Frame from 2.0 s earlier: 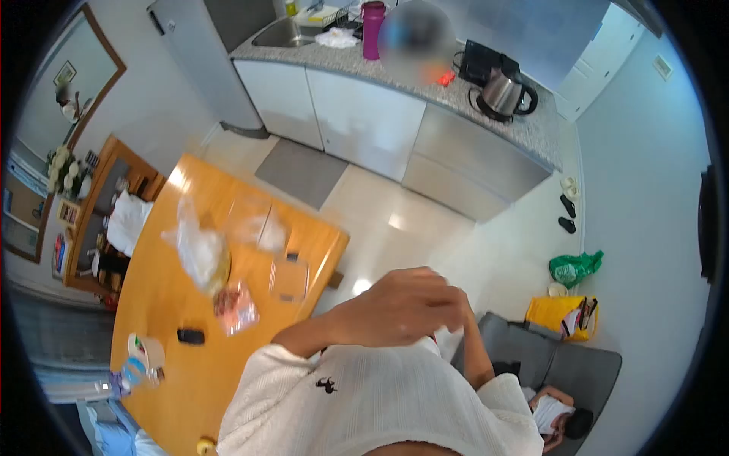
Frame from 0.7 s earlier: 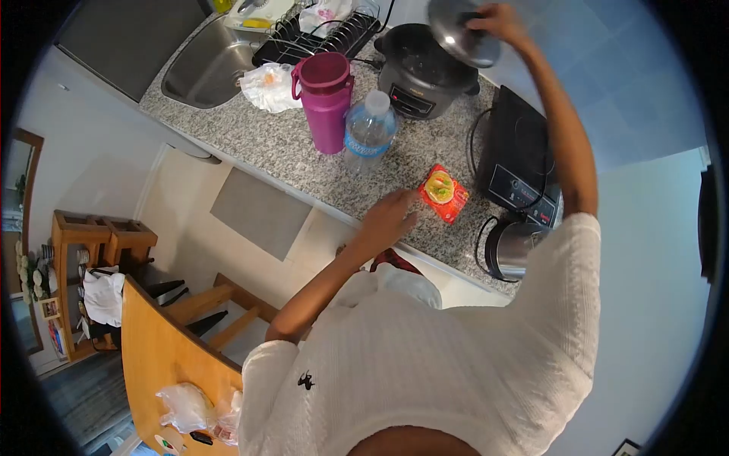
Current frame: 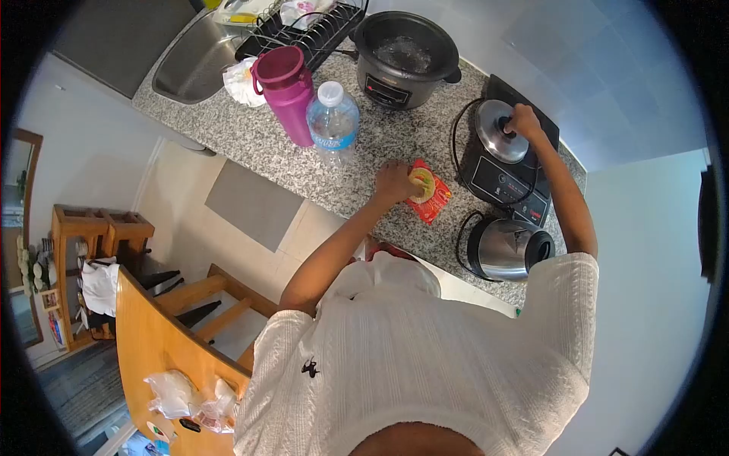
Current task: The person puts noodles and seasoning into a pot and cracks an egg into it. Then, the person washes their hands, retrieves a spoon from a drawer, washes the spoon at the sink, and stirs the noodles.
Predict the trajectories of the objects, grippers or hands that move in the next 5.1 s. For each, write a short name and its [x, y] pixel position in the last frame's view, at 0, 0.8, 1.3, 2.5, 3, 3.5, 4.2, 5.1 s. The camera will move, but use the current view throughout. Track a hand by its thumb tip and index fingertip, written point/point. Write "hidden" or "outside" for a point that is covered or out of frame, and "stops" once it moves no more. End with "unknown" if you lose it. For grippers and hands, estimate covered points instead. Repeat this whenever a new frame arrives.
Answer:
red instant noodle packet: [426, 190] [400, 205] [403, 200] [388, 175] [411, 169] [421, 165] [417, 159] [439, 107]
left hand: [420, 193]/[403, 170] [399, 195]/[397, 180] [401, 186]/[401, 180] [351, 173]/[357, 171] [379, 158]/[387, 157] [394, 161]/[395, 147] [427, 171]/[404, 137] [443, 122]/[424, 93]
right hand: [508, 129]/[512, 116] [413, 186]/[409, 178] [413, 184]/[414, 175] [452, 164]/[449, 158] [434, 172]/[426, 149] [449, 161]/[446, 148] [441, 163]/[432, 144] [523, 57]/[516, 48]

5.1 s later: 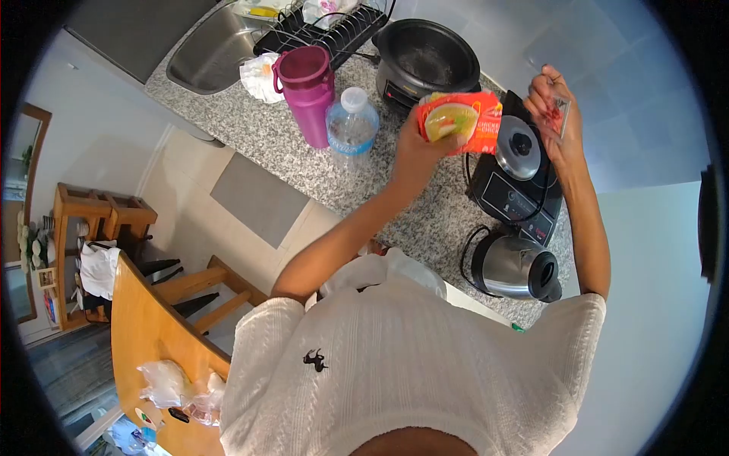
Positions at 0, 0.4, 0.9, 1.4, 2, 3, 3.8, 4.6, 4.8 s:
red instant noodle packet: [460, 122] [460, 57] [451, 51] [448, 49] [447, 52] [450, 34] [489, 148] [435, 202] [435, 202]
silver seasoning sachet: [555, 116] [521, 90] [486, 68] [493, 79] [485, 64] [493, 58] [556, 148] [453, 158] [456, 172]
left hand: [464, 138]/[447, 107] [469, 53]/[459, 49] [439, 32]/[432, 31] [442, 24]/[435, 22] [440, 48]/[438, 30] [423, 9]/[420, 7] [462, 169]/[471, 161] [449, 166]/[439, 154] [461, 167]/[456, 153]
right hand: [547, 81]/[542, 71] [486, 83]/[488, 60] [468, 48]/[472, 40] [458, 32]/[461, 28] [458, 44]/[454, 32] [465, 32]/[473, 24] [533, 138]/[536, 121] [474, 146]/[469, 145] [468, 157]/[469, 152]

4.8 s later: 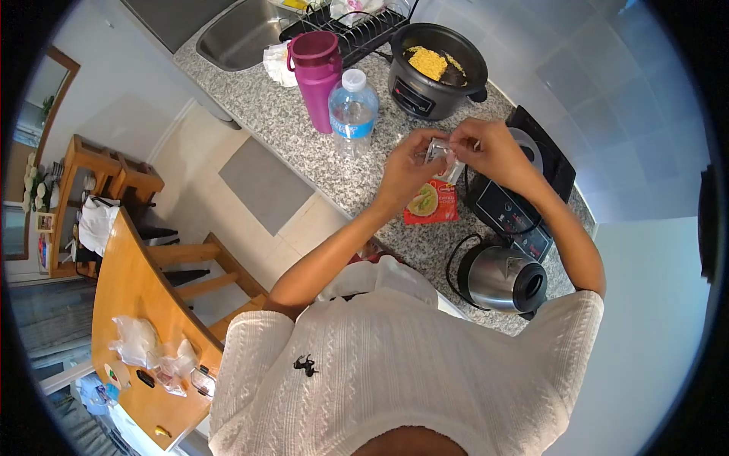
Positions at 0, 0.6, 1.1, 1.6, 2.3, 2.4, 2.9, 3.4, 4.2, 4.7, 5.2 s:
silver seasoning sachet: [444, 160] [447, 152] [461, 117] [477, 126] [431, 339] [438, 335] hidden hidden [514, 148] [475, 62] [467, 55]
left hand: [449, 155]/[446, 141] [443, 143]/[439, 141] [449, 111]/[452, 107] [446, 126]/[454, 114] [388, 402]/[398, 407] [390, 403]/[399, 405] [425, 345]/[418, 346] [445, 350]/[447, 344] [467, 147]/[487, 133] [483, 37]/[478, 40] [456, 26]/[458, 35]
right hand: [458, 146]/[460, 142] [462, 143]/[463, 136] [470, 106]/[480, 112] [496, 129]/[495, 117] [418, 407]/[464, 397] [418, 403]/[465, 392] [405, 402]/[452, 396] [472, 396]/[488, 381] [510, 142]/[512, 134] [488, 52]/[498, 52] [495, 54]/[491, 57]

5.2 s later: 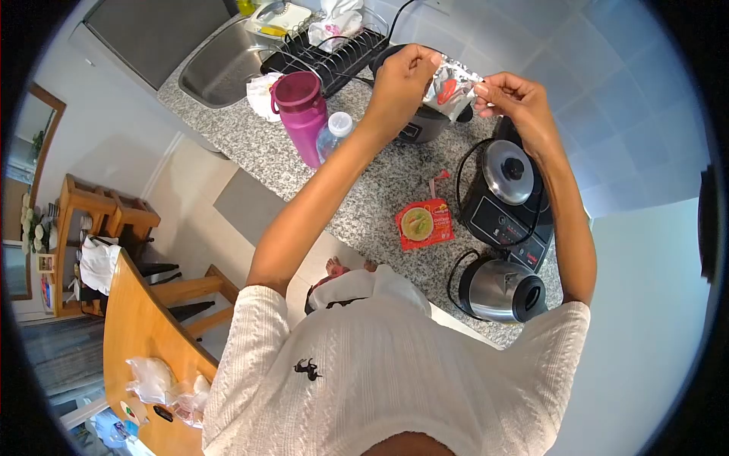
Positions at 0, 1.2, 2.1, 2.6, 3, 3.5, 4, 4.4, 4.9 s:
silver seasoning sachet: [451, 89] [450, 49] [449, 58] [442, 65] [434, 74] [428, 68] [428, 59] [428, 60] [429, 70]
left hand: [439, 60]/[441, 68] [458, 38]/[453, 26] [449, 46]/[447, 44] [437, 54]/[433, 51] [424, 54]/[419, 52] [414, 46]/[415, 52] [413, 42]/[415, 52] [415, 60]/[411, 56] [428, 63]/[424, 54]
right hand: [480, 85]/[476, 87] [470, 50]/[470, 55] [455, 46]/[459, 57] [438, 45]/[448, 59] [444, 61]/[451, 65] [442, 71]/[442, 66] [439, 59]/[439, 57] [445, 59]/[441, 54] [445, 66]/[444, 61]

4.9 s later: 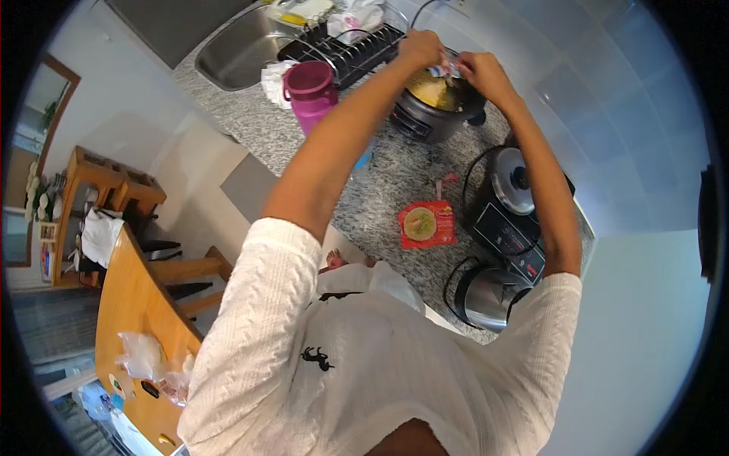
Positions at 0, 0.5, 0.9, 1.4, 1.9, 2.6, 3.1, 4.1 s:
silver seasoning sachet: [445, 71] [452, 66] [454, 66] [462, 59] outside hidden hidden hidden
left hand: [444, 64]/[441, 54] [446, 65]/[442, 49] [441, 53]/[434, 32] [177, 156]/[177, 150] [141, 214]/[145, 211] [157, 249]/[157, 246] [172, 246]/[172, 243] [245, 353]/[244, 354]
right hand: [461, 67]/[460, 63] [456, 64]/[462, 61] [454, 62]/[468, 63] [461, 64]/[468, 67] outside/[463, 3] [308, 76]/[318, 77] [249, 75]/[255, 73] [291, 300]/[289, 295]

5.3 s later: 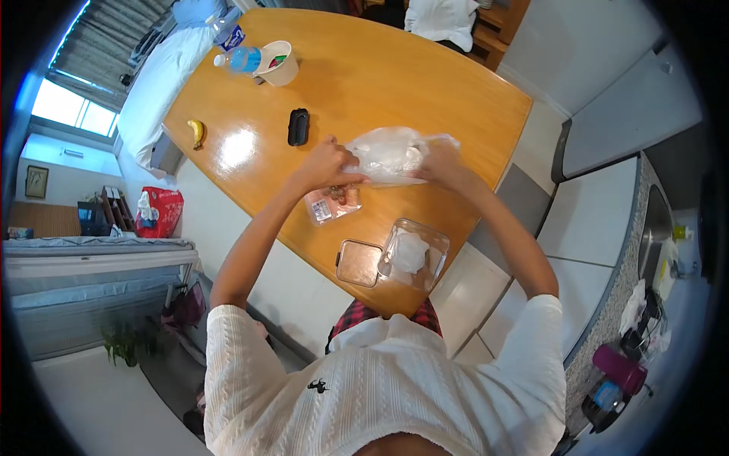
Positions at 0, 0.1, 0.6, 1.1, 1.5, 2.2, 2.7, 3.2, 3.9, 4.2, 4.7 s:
translucent plastic bag: [390, 155] [390, 157] [401, 150] [397, 145] [401, 148] [397, 151] [396, 145] [426, 159] [426, 159] hidden hidden
white egg: hidden hidden hidden hidden hidden [417, 125] [505, 182] [581, 438] [609, 437] [613, 438] [613, 431]
left hand: [360, 184]/[350, 169] [363, 187]/[352, 173] [390, 143]/[386, 128] [394, 120]/[389, 97] [391, 128]/[398, 106] [385, 139]/[383, 131] [378, 137]/[383, 124] [438, 180]/[434, 135] unknown
right hand: [418, 168]/[416, 161] [419, 162]/[416, 156] [425, 132]/[425, 126] [407, 117]/[406, 118] [409, 132]/[410, 133] [411, 123]/[407, 119] [499, 182]/[499, 168] [585, 432]/[587, 437] [608, 445]/[612, 436] [613, 443]/[616, 435] [616, 435]/[615, 428]

